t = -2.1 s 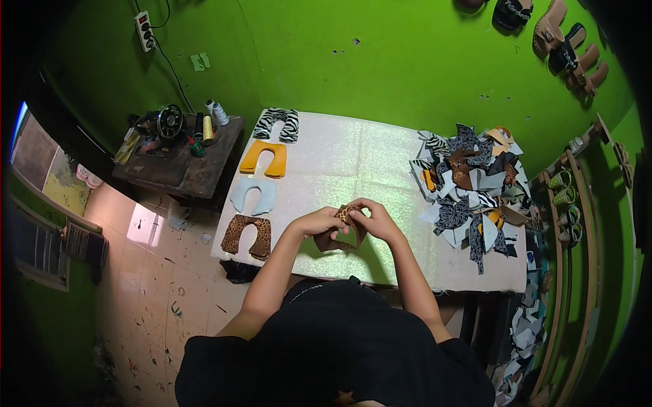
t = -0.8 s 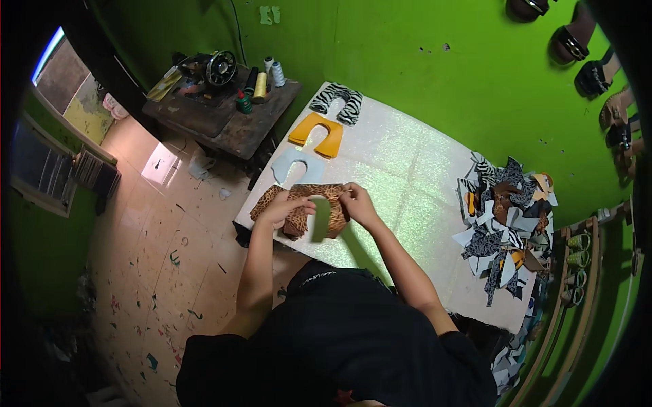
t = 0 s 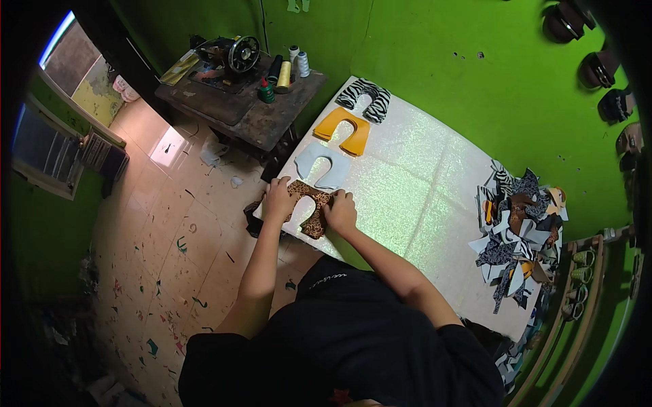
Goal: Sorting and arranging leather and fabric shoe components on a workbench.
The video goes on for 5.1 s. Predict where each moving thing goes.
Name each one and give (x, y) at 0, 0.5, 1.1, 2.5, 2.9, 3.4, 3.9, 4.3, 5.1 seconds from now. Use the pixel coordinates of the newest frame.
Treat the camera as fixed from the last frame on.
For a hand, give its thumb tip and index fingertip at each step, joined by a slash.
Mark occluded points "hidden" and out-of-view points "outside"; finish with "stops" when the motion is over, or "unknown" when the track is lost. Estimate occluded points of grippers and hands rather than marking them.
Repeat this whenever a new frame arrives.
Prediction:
leopard-print U-shaped shoe upper: hidden hidden hidden (515, 215) (519, 224) (521, 234) (517, 238) (520, 221) (506, 221)
black leather piece: hidden hidden hidden hidden hidden (506, 242) (502, 248) (507, 248) (532, 265)
left hand: (295, 193)/(291, 185) (307, 208)/(314, 195) (364, 199)/(369, 191) (486, 233)/(486, 229) (511, 230)/(511, 226) (524, 235)/(527, 225) (516, 233)/(519, 225) (506, 238)/(512, 229) (504, 226)/(504, 219)
right hand: (326, 205)/(338, 196) (319, 225)/(318, 209) (407, 211)/(405, 206) (512, 224)/(520, 213) (527, 226)/(531, 222) (527, 235)/(525, 232) (526, 242)/(526, 235) (530, 249)/(528, 247) (552, 264)/(552, 261)

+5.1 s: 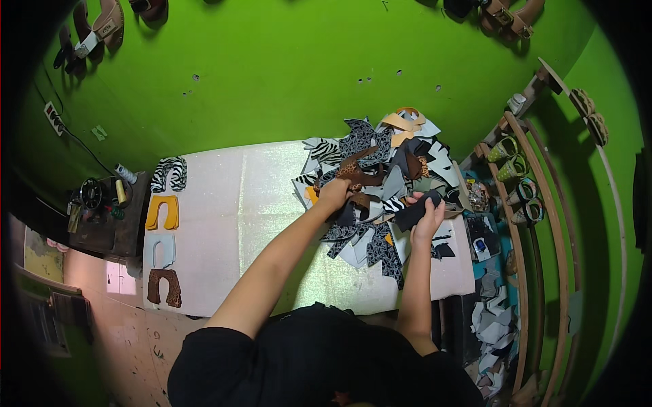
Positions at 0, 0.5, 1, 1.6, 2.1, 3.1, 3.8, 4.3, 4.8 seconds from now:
leopard-print U-shaped shoe upper: (351, 189) (349, 185) (312, 231) (234, 242) (194, 249) (180, 279) (174, 280) stops
black leather piece: (414, 213) (394, 194) (331, 188) stops
left hand: (352, 196)/(347, 189) (362, 185)/(348, 181) (311, 208)/(314, 206) (224, 247)/(235, 233) (181, 246)/(189, 239) (161, 276)/(162, 273) (166, 287)/(164, 279) (172, 288)/(170, 276) (175, 289)/(173, 273)
right hand: (429, 198)/(429, 194) (374, 207)/(385, 195) (327, 230)/(326, 225) (249, 234)/(244, 226) (207, 240)/(207, 242) (187, 279)/(191, 279) (182, 286)/(176, 271) (186, 296)/(177, 274) (186, 291)/(183, 275)

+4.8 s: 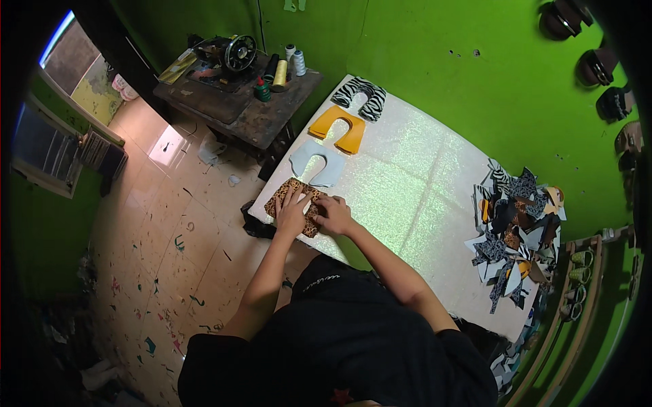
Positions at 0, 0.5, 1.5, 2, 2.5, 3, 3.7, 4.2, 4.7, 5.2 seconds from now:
leopard-print U-shaped shoe upper: (512, 235) (512, 235) (504, 238) (525, 238) (532, 247) (510, 251) (486, 255) (457, 252) (443, 241) (454, 235)
leopard-print U-shaped shoe upper: hidden hidden hidden hidden (493, 208) (486, 222) (448, 233) (436, 247) stops
left hand: (301, 211)/(310, 194) (337, 200)/(340, 186) (492, 237)/(502, 230) (503, 227)/(510, 211) (492, 217)/(492, 211) (481, 220)/(480, 206) (445, 231)/(447, 227) (442, 242)/(444, 238) (444, 240)/(442, 236) (444, 231)/(445, 230)
right hand: (317, 221)/(319, 201) (388, 207)/(387, 203) (501, 241)/(508, 232) (526, 242)/(527, 243) (533, 247)/(536, 248) (511, 249)/(508, 245) (480, 254)/(484, 251) (458, 243)/(463, 231) (442, 241)/(450, 223) (462, 238)/(467, 227)

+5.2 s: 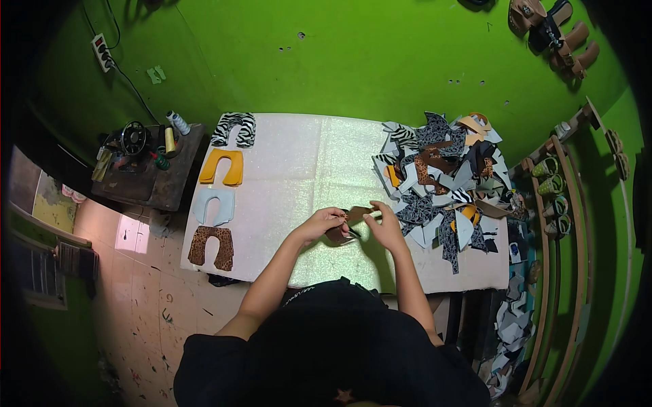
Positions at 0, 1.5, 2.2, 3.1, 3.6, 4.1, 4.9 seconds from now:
leopard-print U-shaped shoe upper: (354, 218) (296, 236) (247, 237) (217, 239) stops
leopard-print U-shaped shoe upper: (338, 234) (295, 244) (254, 242) (225, 245) (224, 246) hidden hidden
left hand: (343, 218)/(346, 217) (294, 234)/(307, 212) (237, 225)/(245, 225) (202, 241)/(200, 236) (216, 258)/(203, 238) (216, 259)/(203, 236) (214, 254)/(210, 239)
right hand: (366, 216)/(372, 203) (309, 230)/(314, 210) (265, 229)/(263, 230) (236, 243)/(244, 236) (235, 253)/(244, 241) (227, 260)/(224, 245) (232, 251)/(229, 230)

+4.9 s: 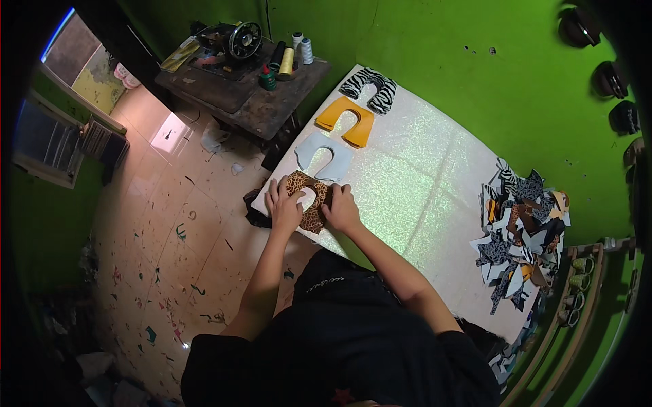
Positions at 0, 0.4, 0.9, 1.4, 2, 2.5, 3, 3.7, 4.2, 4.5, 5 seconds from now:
leopard-print U-shaped shoe upper: (515, 217) (515, 217) (515, 217) (515, 217) (515, 217) (509, 216) (525, 221) (481, 223) (483, 221) (478, 230) (463, 235)
leopard-print U-shaped shoe upper: hidden hidden hidden hidden (532, 205) (532, 205) (532, 205) (524, 208) (537, 217) (495, 234) (463, 227)
left hand: (297, 206)/(300, 188) (310, 207)/(314, 186) (316, 208)/(313, 185) (371, 206)/(374, 192) (467, 239)/(473, 231) (470, 239)/(473, 233) (504, 236)/(505, 227) (478, 220)/(479, 209) (481, 216)/(480, 216) (476, 220)/(478, 218) (463, 210)/(466, 221)
right hand: (321, 211)/(328, 188) (325, 210)/(324, 186) (327, 216)/(327, 192) (412, 220)/(418, 208) (493, 238)/(502, 232) (496, 223)/(501, 222) (515, 217)/(512, 219) (519, 213)/(519, 214) (537, 217)/(535, 218) (498, 226)/(496, 224) (465, 229)/(470, 221)

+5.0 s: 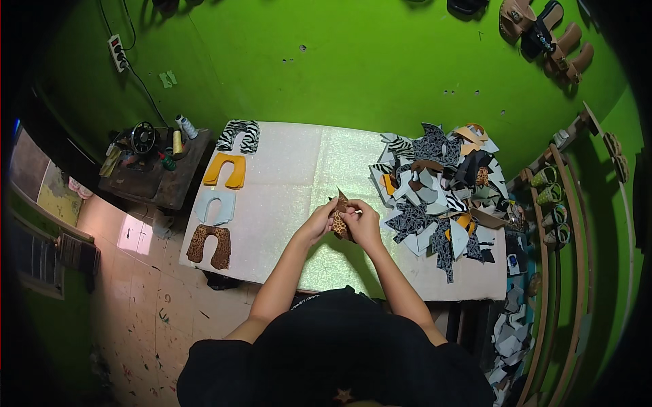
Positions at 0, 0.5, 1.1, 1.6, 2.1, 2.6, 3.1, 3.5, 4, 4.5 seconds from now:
leopard-print U-shaped shoe upper: (338, 220) (324, 221) (307, 231) (288, 236) (270, 237) (252, 235) (245, 225) (227, 237) (213, 243) (216, 241)
leopard-print U-shaped shoe upper: (341, 213) (329, 215) (316, 225) (298, 231) (281, 233) (264, 230) (255, 220) (233, 234) (218, 241) (221, 239)
left hand: (334, 198)/(348, 206) (330, 206)/(338, 210) (318, 224)/(327, 226) (300, 229)/(307, 237) (277, 226)/(283, 241) (261, 225)/(269, 245) (240, 229)/(253, 228) (221, 234)/(226, 228) (201, 239)/(200, 234) (205, 238)/(204, 231)
right hand: (344, 213)/(349, 204) (344, 210)/(344, 201) (323, 210)/(321, 203) (297, 214)/(295, 212) (278, 216)/(281, 222) (260, 214)/(265, 226) (271, 196)/(270, 211) (247, 227)/(252, 232) (233, 241)/(239, 236) (234, 246)/(238, 242)

